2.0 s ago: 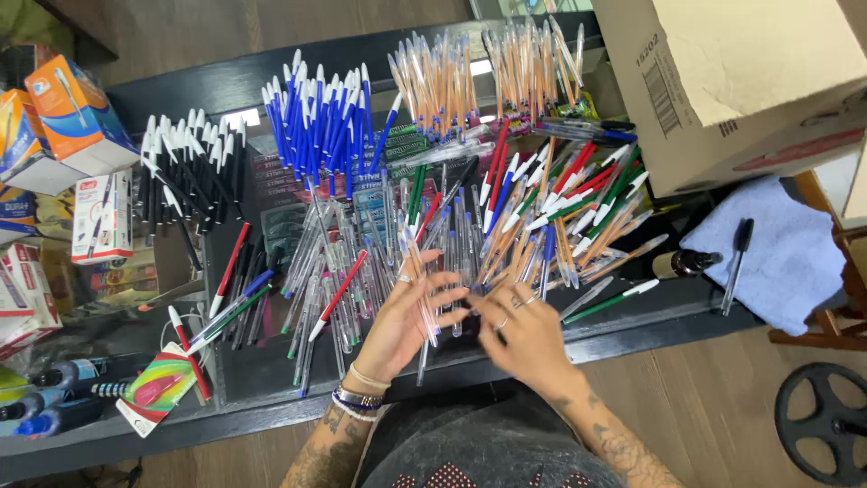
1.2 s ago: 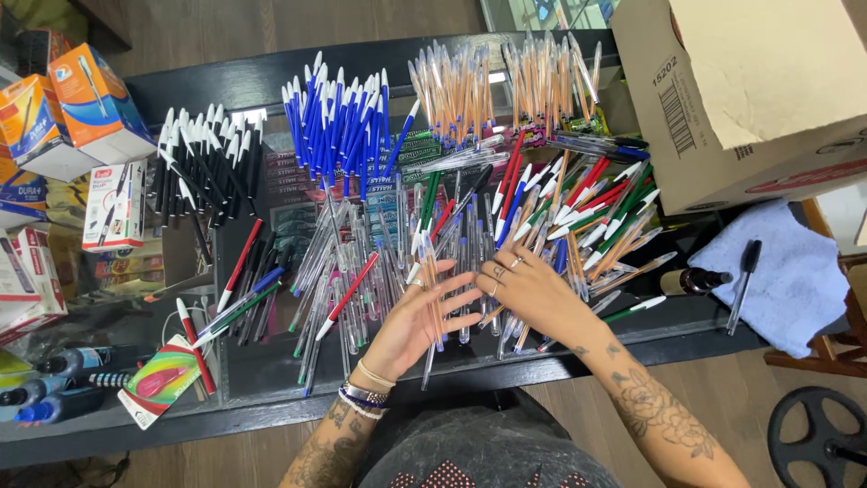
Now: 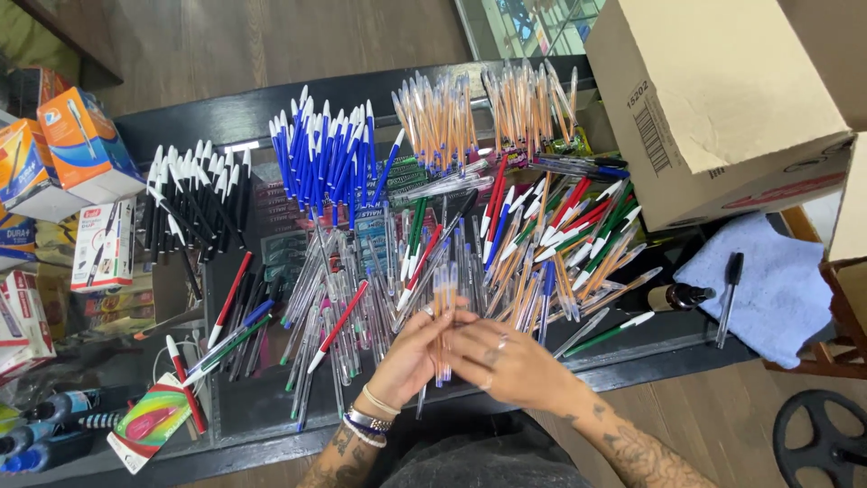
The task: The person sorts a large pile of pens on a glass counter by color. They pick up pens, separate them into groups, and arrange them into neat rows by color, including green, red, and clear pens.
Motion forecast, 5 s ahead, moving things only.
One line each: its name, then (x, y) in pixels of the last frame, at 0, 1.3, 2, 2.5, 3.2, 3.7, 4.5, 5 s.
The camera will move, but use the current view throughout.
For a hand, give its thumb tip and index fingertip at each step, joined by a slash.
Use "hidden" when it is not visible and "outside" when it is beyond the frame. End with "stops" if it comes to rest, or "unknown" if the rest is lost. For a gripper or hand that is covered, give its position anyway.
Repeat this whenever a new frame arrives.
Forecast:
large bunch of orange pens: (444, 323) (421, 310) (447, 306) (437, 308) (444, 329) (447, 325) (465, 328) (439, 326)
left hand: (450, 316)/(469, 302) (433, 308)/(438, 281) (448, 295)/(468, 282) (450, 306)/(457, 283) (454, 327)/(465, 301) (457, 320)/(468, 316) (482, 333)/(485, 318) (457, 327)/(460, 320)
right hand: (459, 359)/(444, 351) (500, 270)/(495, 267) (467, 275)/(462, 241) (507, 323)/(503, 319) (473, 387)/(470, 376) (546, 300)/(517, 290) (503, 323)/(488, 321) (503, 373)/(505, 377)

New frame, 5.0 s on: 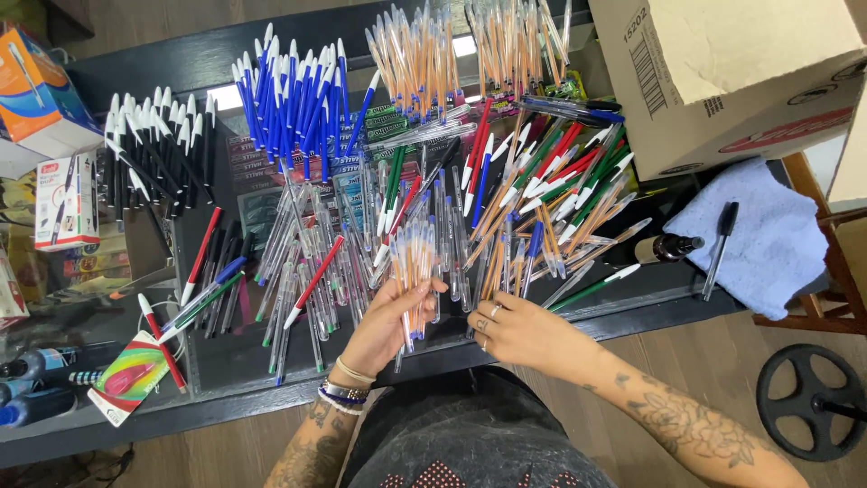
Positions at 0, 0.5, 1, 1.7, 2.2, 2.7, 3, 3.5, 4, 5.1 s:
large bunch of orange pens: (413, 282) (421, 283) (448, 246) (369, 45) (336, 34) (373, 53) (375, 60) (370, 60) (363, 66) (363, 66)
left hand: (431, 283)/(436, 276) (440, 282)/(453, 276) (467, 255)/(474, 241) (378, 72)/(341, 24) (351, 62)/(314, 22) (393, 56)/(351, 41) (373, 45)/(356, 51) (368, 64)/(353, 57) (401, 101)/(403, 95) (493, 229)/(464, 241)
right hand: (480, 329)/(482, 332) (518, 301)/(523, 284) (516, 276)/(525, 253) (572, 345)/(584, 330) (563, 347)/(573, 331) (568, 348)/(577, 332) (569, 346)/(575, 331) (562, 346)/(570, 331) (558, 347)/(562, 333) (556, 345)/(559, 329)

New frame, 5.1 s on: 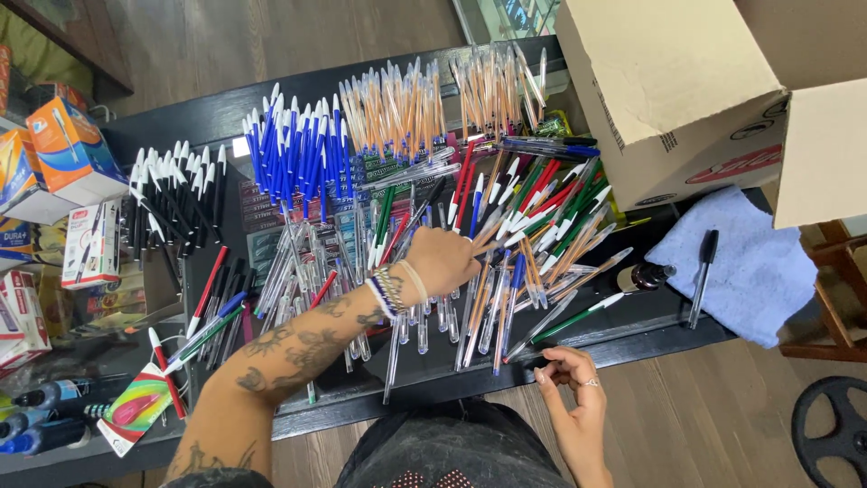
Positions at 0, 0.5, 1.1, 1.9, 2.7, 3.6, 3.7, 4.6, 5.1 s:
small bunch of orange pens: (485, 241) (432, 253) (470, 272) (385, 287) (384, 245) (463, 86) (466, 83) (475, 84) hidden
orange pen with blue end: hidden hidden hidden (493, 176) (448, 233) (587, 385) (594, 391) (567, 358) (424, 214)
left hand: (479, 259)/(451, 271) (427, 264)/(418, 289) (453, 309)/(466, 320) (389, 308)/(413, 297) (401, 253)/(425, 235) (458, 112)/(432, 50) (462, 105)/(434, 49) (521, 153)/(512, 173) (430, 210)/(442, 197)
right hand: (540, 373)/(542, 357) (521, 345)/(519, 312) (479, 277)/(515, 223) (486, 215)/(482, 216) (441, 187)/(437, 177) (570, 374)/(562, 353) (583, 386)/(571, 365) (571, 351)/(565, 356) (531, 313)/(519, 289)

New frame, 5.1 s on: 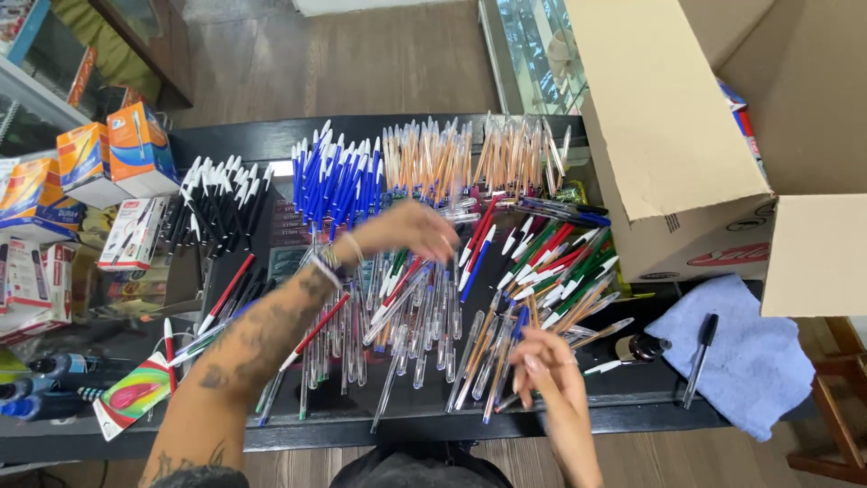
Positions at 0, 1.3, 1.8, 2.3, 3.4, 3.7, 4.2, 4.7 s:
orange pen with clear cap: hidden hidden hidden hidden (556, 250) (539, 248) (506, 219) (399, 153)
left hand: (447, 248)/(460, 239) (421, 224)/(467, 225) (483, 247)/(497, 259) (542, 248)/(534, 253) (548, 252)/(535, 267) (538, 262)/(527, 263) (519, 217)/(515, 228) (410, 153)/(399, 149)
right hand: (527, 360)/(519, 335) (576, 432)/(548, 424) (686, 417)/(681, 409) (747, 384)/(741, 379) (729, 369)/(724, 365) stops

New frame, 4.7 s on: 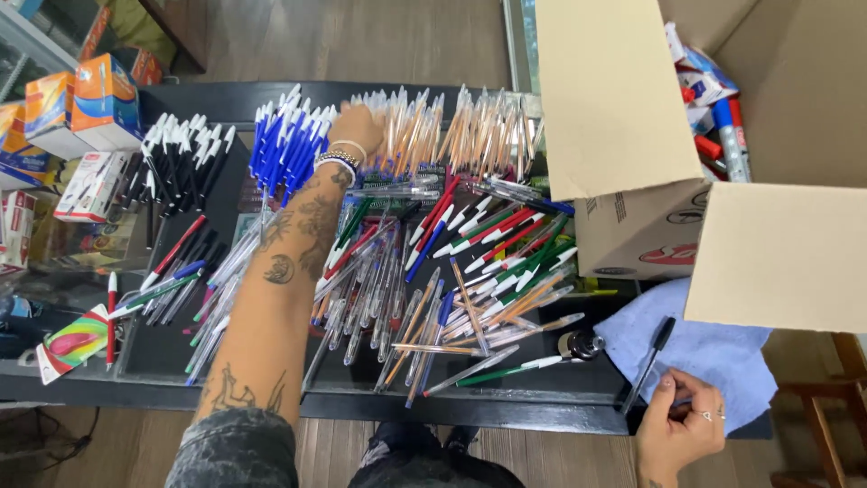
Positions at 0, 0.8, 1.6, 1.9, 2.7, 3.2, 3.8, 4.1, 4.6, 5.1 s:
orange pen with dark end: (440, 350) (442, 377) (449, 410) (498, 389) (507, 373) (507, 371) (522, 376) (505, 373) (494, 345) (512, 378)
orange pen with blue end: hidden (469, 313) (390, 273) (399, 305) (404, 314) (405, 315) (409, 308) (419, 307) (423, 313) (474, 379)
few orange pens: hidden hidden hidden hidden hidden hidden (411, 342) (411, 342) (440, 333) (490, 383)
left hand: (374, 125)/(364, 121) (470, 294)/(463, 294) (392, 282)/(402, 276) (397, 315)/(398, 321) (407, 345)/(397, 338) (410, 342)/(398, 333) (410, 335)/(394, 323) (407, 319)/(391, 332) (447, 336)/(444, 338) (488, 402)/(470, 412)
right hand: (674, 375)/(671, 374) (444, 418)/(436, 399) (430, 450)/(435, 445) (475, 416)/(478, 419) (482, 405)/(473, 398) (485, 403)/(472, 395) (498, 418)/(482, 405) (522, 458)/(488, 403) (489, 389)/(469, 370) (492, 404)/(467, 388)

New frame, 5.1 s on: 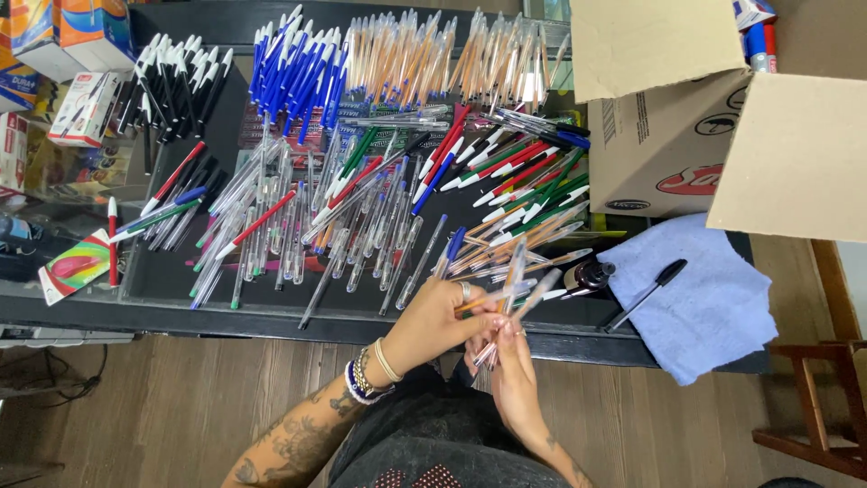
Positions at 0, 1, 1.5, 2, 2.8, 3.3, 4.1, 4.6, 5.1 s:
orange pen with blue end: (488, 300) (497, 267) (373, 56) hidden hidden hidden hidden hidden hidden
few orange pens: (504, 305) (561, 332) (538, 328) (500, 271) (493, 49) (505, 58) hidden hidden hidden
orange ballpoint pen: hidden hidden hidden hidden hidden hidden (508, 215) (491, 199) (491, 246)
left hand: (502, 322)/(483, 331) (500, 263)/(514, 267) (389, 53)/(378, 59) (512, 286)/(522, 281) (498, 58)/(474, 35) (541, 185)/(527, 184) (501, 219)/(486, 221) (481, 209)/(471, 211) (469, 228)/(453, 224)
right hand: (503, 327)/(479, 314) (534, 349)/(526, 336) (520, 348)/(512, 347) (477, 302)/(474, 294) (529, 431)/(532, 389) (723, 342)/(719, 340) (689, 308)/(687, 308) (687, 309)/(683, 309) (683, 308)/(679, 309)

